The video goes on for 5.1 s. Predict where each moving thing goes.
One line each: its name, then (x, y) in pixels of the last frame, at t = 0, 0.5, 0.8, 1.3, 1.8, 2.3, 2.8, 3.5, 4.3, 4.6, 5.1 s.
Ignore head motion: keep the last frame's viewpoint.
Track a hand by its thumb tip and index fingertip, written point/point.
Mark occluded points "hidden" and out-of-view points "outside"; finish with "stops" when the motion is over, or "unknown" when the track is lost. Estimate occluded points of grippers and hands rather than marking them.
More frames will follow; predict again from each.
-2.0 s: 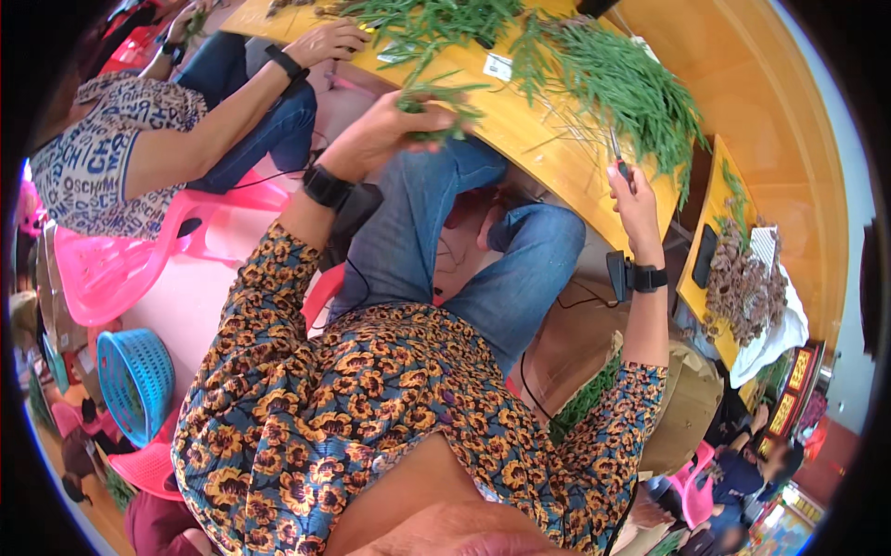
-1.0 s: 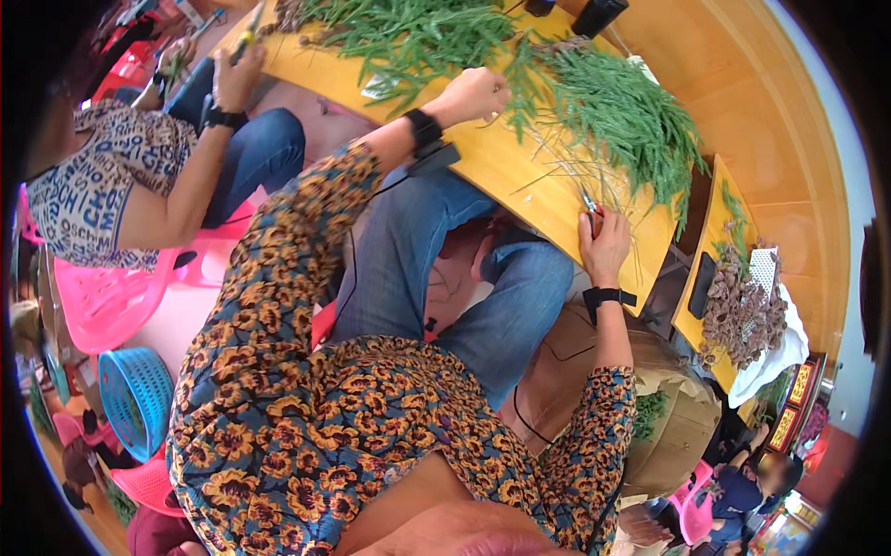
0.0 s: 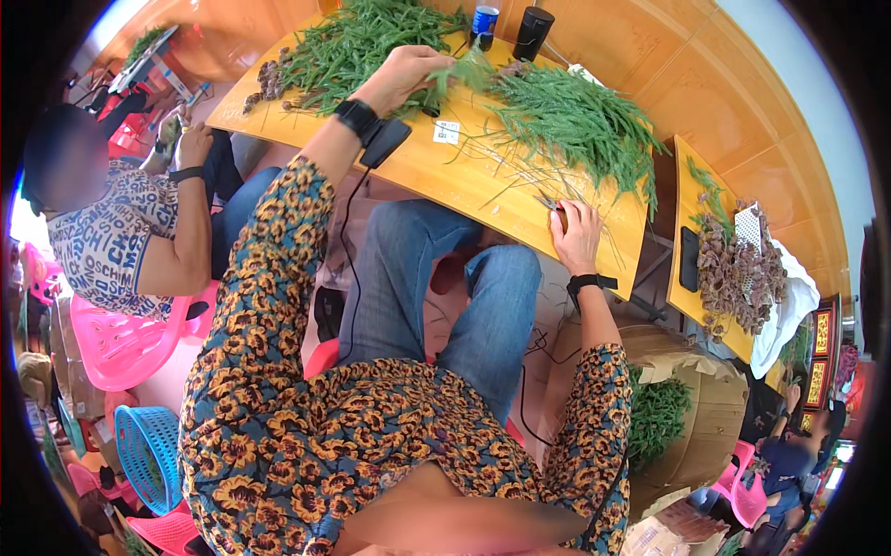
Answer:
red and black pliers: (554, 207) (440, 458) stops
long green fir sprig: (461, 72) (434, 233) (414, 344) (404, 352) (504, 305) (461, 296) (412, 338) (368, 326) (464, 269) (446, 280) (487, 302)
left hand: (453, 70)/(453, 80) (410, 242)/(403, 240) (396, 350)/(390, 337) (377, 358)/(398, 355) (468, 391)/(501, 394) (502, 361)/(512, 362) (481, 400)/(498, 406) (475, 399)/(488, 401) (484, 339)/(489, 346) (481, 336)/(491, 333) (467, 277)/(469, 257)
right hand: (559, 225)/(568, 214) (585, 206)/(565, 187) (586, 340)/(564, 284) (572, 374)/(555, 357) (558, 375)/(563, 368) (543, 406)/(545, 383) (524, 434)/(500, 416) (500, 420)/(494, 435) (508, 374)/(502, 359) (509, 371)/(514, 355) (555, 362)/(562, 348)

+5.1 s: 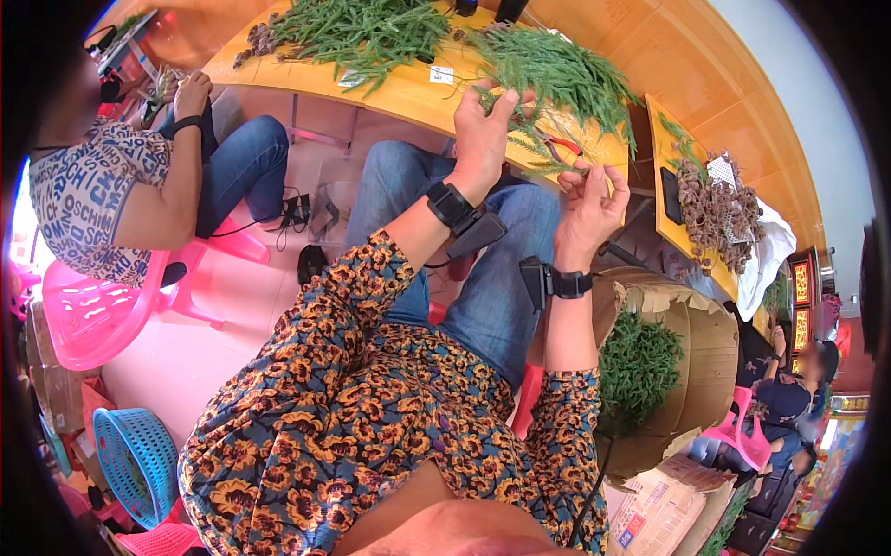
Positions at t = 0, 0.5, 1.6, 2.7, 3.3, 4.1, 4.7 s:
long green fir sprig: (532, 131) (564, 116) (520, 178) (541, 182) (549, 193) (547, 204) (558, 226)
left hand: (514, 105)/(511, 97) (547, 122)/(550, 112) (533, 180)/(539, 175) (544, 173)/(549, 166) (551, 166)/(550, 163) (562, 172)/(559, 183) (580, 201)/(574, 207)
right hand: (599, 182)/(601, 173) (617, 115)/(621, 99) (538, 159)/(537, 147) (559, 177)/(558, 163) (572, 173)/(564, 174) (574, 197)/(568, 183) (596, 212)/(576, 211)

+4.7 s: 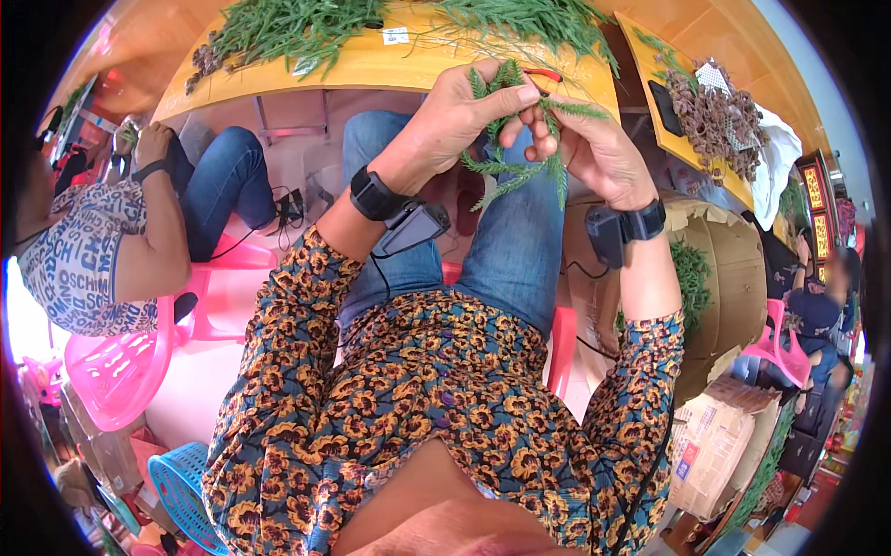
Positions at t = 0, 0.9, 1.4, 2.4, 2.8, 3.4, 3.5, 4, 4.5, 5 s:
long green fir sprig: (522, 136) (535, 169) (541, 131) (544, 136) (531, 139) (497, 188) (496, 185) (521, 193) (559, 142) (580, 130)
left hand: (536, 101)/(535, 111) (565, 149)/(551, 154) (563, 110)/(551, 103) (555, 100)/(553, 106) (552, 106)/(547, 114) (536, 175)/(521, 177) (529, 143)/(506, 152) (556, 170)/(537, 177) (594, 133)/(582, 134) (589, 138)/(593, 130)
right hand: (564, 112)/(540, 116) (559, 174)/(571, 183) (563, 124)/(557, 122) (576, 122)/(576, 115) (588, 135)/(560, 134) (538, 198)/(531, 196) (535, 194)/(537, 187) (552, 200)/(555, 205) (595, 142)/(609, 146) (620, 145)/(601, 135)

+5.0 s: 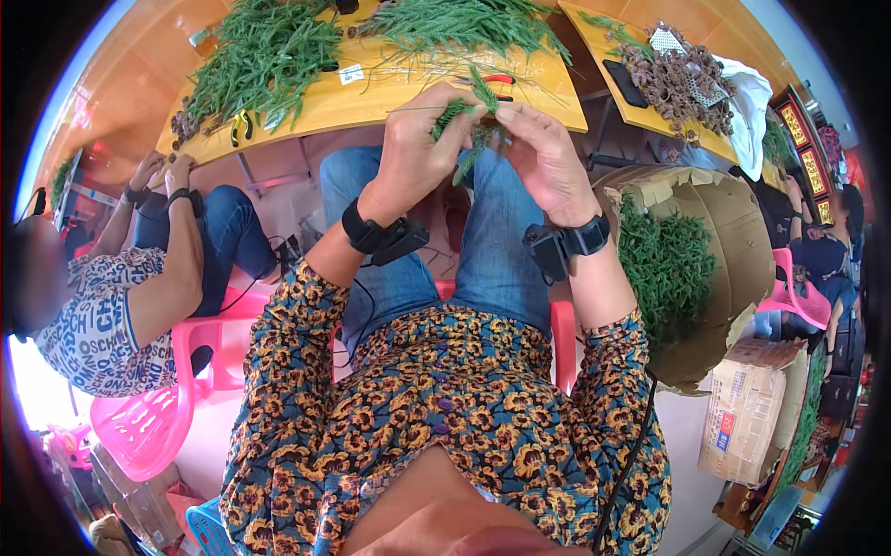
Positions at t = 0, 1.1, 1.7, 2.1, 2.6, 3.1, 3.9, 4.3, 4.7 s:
red and black pliers: (496, 82) (496, 82) (496, 82) (496, 82) (496, 82) (496, 82) (246, 195) (272, 173) (287, 172)
long green fir sprig: (471, 120) (508, 163) (324, 239) (214, 269) (195, 274) (199, 267) (210, 264) (214, 260) (216, 260)
left hand: (479, 124)/(482, 116) (513, 135)/(514, 133) (302, 210)/(317, 200) (190, 258)/(200, 249) (184, 261)/(191, 256) (188, 255)/(194, 250) (205, 255)/(209, 253) (210, 250)/(213, 246) (214, 252)/(217, 246)
right hand: (514, 121)/(494, 118) (545, 155)/(546, 144) (348, 213)/(356, 217) (222, 249)/(229, 249) (196, 262)/(197, 255) (196, 255)/(200, 246) (249, 201)/(251, 191) (280, 183)/(275, 170) (278, 162)/(284, 149)

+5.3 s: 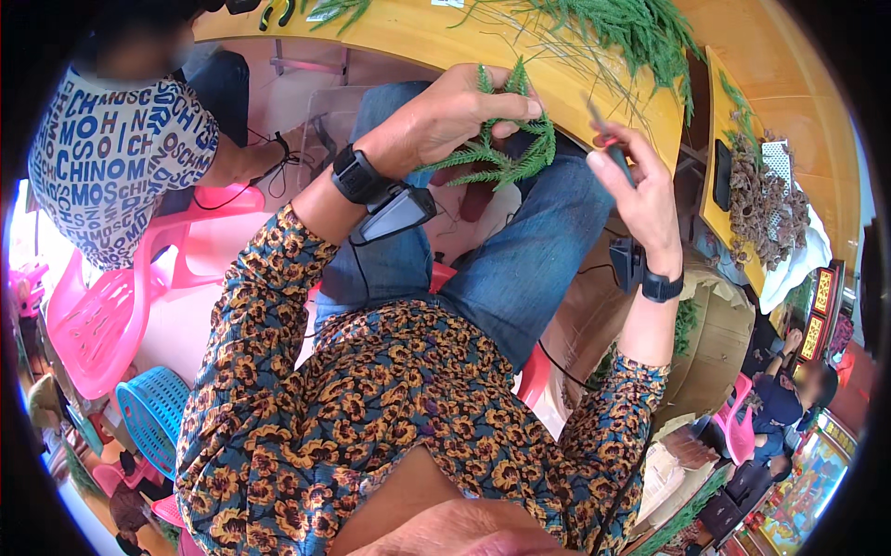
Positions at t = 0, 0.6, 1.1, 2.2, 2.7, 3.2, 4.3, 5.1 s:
red and black pliers: (611, 146) (641, 176) (660, 171) (657, 179) (651, 191) (628, 178) (630, 186) (599, 194)
long green fir sprig: (511, 139) (567, 164) (597, 170) (579, 181) (584, 182) (563, 171) (580, 179) (556, 184)
left hand: (537, 123)/(539, 125) (606, 163)/(578, 165) (632, 181)/(617, 161) (621, 183)/(629, 180) (629, 192)/(628, 185) (602, 162)/(611, 165) (615, 206)/(613, 205) (584, 212)/(591, 205)
right hand: (608, 163)/(609, 133) (634, 211)/(639, 177) (650, 199)/(654, 175) (648, 213)/(652, 178) (635, 225)/(642, 188) (615, 210)/(615, 189) (622, 215)/(631, 180) (601, 219)/(606, 193)

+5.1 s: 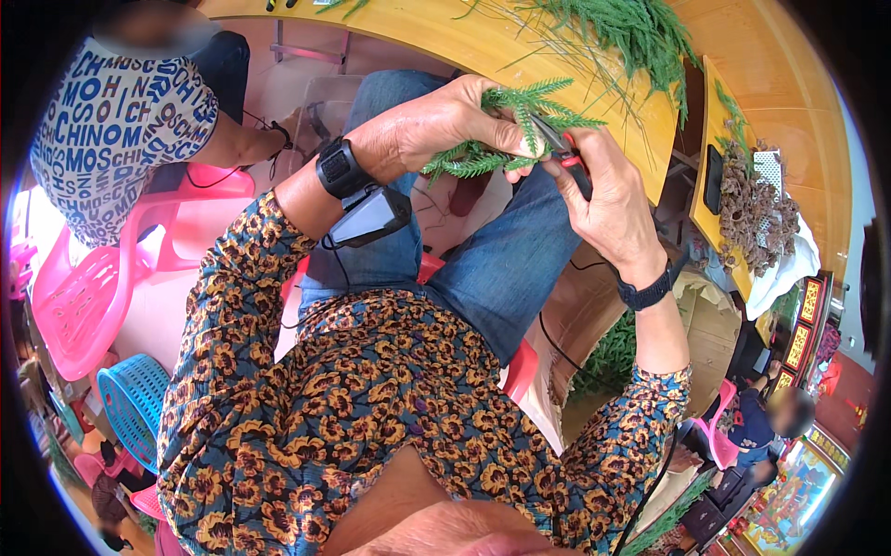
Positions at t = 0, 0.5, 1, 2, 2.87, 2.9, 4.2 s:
red and black pliers: (562, 152) (600, 151) (659, 143) (637, 100) (627, 115) stops
long green fir sprig: (510, 131) (532, 127) (536, 83) hidden hidden hidden hidden
long green fir sprig: hidden hidden hidden hidden (634, 79) (627, 86) (629, 98)
left hand: (539, 157)/(550, 156) (560, 154)/(565, 157) (556, 87)/(561, 78) (551, 98)/(558, 98) (577, 61)/(590, 67) (581, 57)/(595, 61) (605, 76)/(616, 74)
right hand: (565, 178)/(569, 148) (580, 168)/(585, 148) (671, 134)/(655, 130) (630, 113)/(642, 103) (692, 137)/(686, 145) (685, 153)/(679, 161) (699, 219)/(695, 203)

